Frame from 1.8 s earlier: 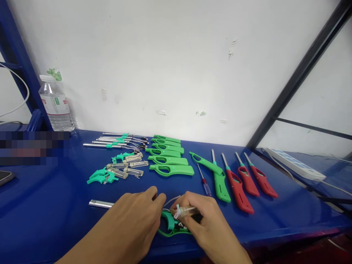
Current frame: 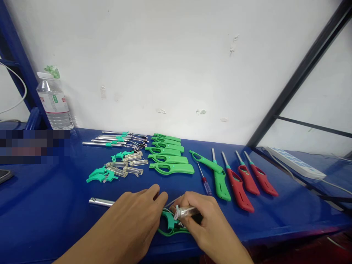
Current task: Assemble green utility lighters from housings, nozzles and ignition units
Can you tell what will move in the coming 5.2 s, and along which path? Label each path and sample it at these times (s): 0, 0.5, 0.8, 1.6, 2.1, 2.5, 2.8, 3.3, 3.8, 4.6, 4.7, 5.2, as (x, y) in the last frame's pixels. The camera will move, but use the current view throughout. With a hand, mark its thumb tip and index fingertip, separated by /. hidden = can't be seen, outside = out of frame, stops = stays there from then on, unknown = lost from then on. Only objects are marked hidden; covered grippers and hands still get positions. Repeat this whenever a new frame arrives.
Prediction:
clear fuel canister with white valve: (188, 212) (188, 211) (188, 212) (187, 214) (187, 214) (187, 213) (187, 213) (190, 208) (189, 208) (193, 198) (187, 202) (187, 202)
left hand: (147, 210)/(161, 214) (148, 211)/(161, 211) (148, 212)/(162, 209) (147, 211)/(161, 213) (148, 213)/(163, 208) (149, 211)/(159, 216) (149, 212)/(160, 214) (147, 212)/(162, 208) (147, 211)/(163, 206) (167, 204)/(170, 215) (163, 204)/(172, 211) (164, 203)/(172, 210)
right hand: (181, 212)/(184, 223) (180, 211)/(183, 223) (180, 211)/(184, 224) (178, 210)/(185, 225) (179, 209)/(185, 224) (178, 209)/(185, 224) (178, 208)/(185, 223) (176, 208)/(184, 220) (176, 207)/(185, 220) (194, 192)/(197, 212) (190, 192)/(198, 216) (189, 191)/(198, 215)

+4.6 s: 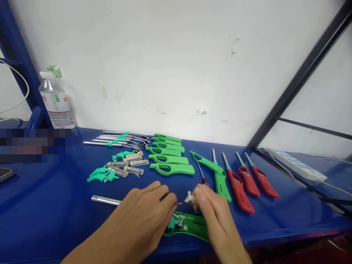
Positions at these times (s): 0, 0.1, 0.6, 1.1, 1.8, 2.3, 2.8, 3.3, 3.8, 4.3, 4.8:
clear fuel canister with white valve: (194, 199) (188, 203) (188, 202) (188, 202) (192, 204) (191, 204) (189, 204) (187, 203) (187, 201) stops
left hand: (167, 204)/(170, 215) (163, 204)/(172, 211) (165, 203)/(172, 211) (165, 203)/(173, 210) (162, 202)/(172, 211) (160, 204)/(173, 212) (160, 207)/(173, 212) (159, 206)/(174, 210) (167, 199)/(176, 209) (159, 202)/(175, 209) (159, 205)/(175, 210)
right hand: (195, 193)/(197, 213) (191, 193)/(199, 217) (189, 192)/(198, 216) (190, 191)/(197, 215) (186, 194)/(194, 217) (185, 195)/(193, 215) (185, 196)/(192, 216) (186, 194)/(196, 217) (186, 194)/(192, 214) (187, 196)/(187, 211) (187, 195)/(185, 211)

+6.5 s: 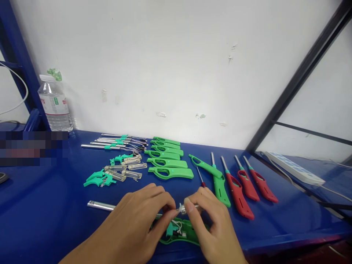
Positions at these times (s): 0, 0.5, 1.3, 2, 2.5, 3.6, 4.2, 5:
green lighter body with metal nozzle: (175, 230) (175, 231) (176, 231) (176, 231) (177, 232) (177, 232) (175, 225) (174, 221)
left hand: (173, 208)/(175, 217) (169, 206)/(171, 219) (171, 203)/(173, 217) (171, 203)/(173, 218) (172, 204)/(176, 215) (175, 207)/(177, 219) (172, 238)/(172, 219) (180, 223)/(175, 204)
right hand: (187, 200)/(187, 217) (189, 201)/(186, 215) (189, 201)/(183, 213) (187, 201)/(184, 215) (188, 200)/(185, 214) (187, 200)/(184, 214) (184, 201)/(182, 213) (187, 200)/(182, 205)

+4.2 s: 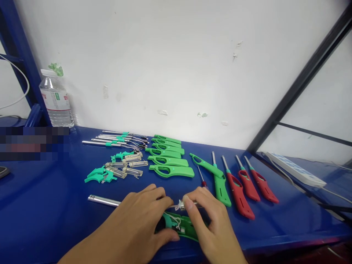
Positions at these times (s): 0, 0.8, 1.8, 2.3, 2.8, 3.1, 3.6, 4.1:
clear fuel canister with white valve: (190, 205) (192, 205) (192, 208) (193, 212) (193, 218) (194, 220) stops
left hand: (171, 235)/(172, 216) (180, 221)/(175, 202) (167, 226)/(171, 215) (166, 225)/(170, 219) (166, 225)/(170, 218) (166, 226)/(166, 222) (167, 227)/(167, 220) (165, 223)/(167, 218)
right hand: (185, 199)/(183, 212) (187, 198)/(183, 204) (184, 210)/(182, 211) (183, 214)/(181, 214) (182, 216)/(178, 219) (183, 216)/(179, 225) (184, 216)/(183, 231) (186, 214)/(186, 227)

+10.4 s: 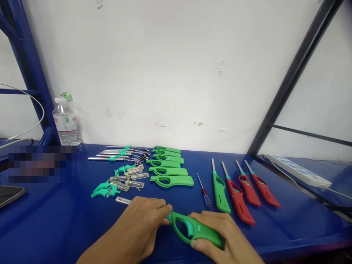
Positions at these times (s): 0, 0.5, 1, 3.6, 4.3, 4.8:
green lighter body with metal nozzle: (186, 227) (183, 227) (183, 222) (199, 222) (206, 209) (200, 211)
green housing cover half: (201, 230) (197, 229) (194, 223) (211, 232) (218, 222) (208, 226)
left hand: (160, 216)/(168, 229) (156, 215)/(171, 218) (158, 227)/(179, 207) (170, 222)/(205, 206) (182, 234)/(199, 208) (200, 250)/(193, 195)

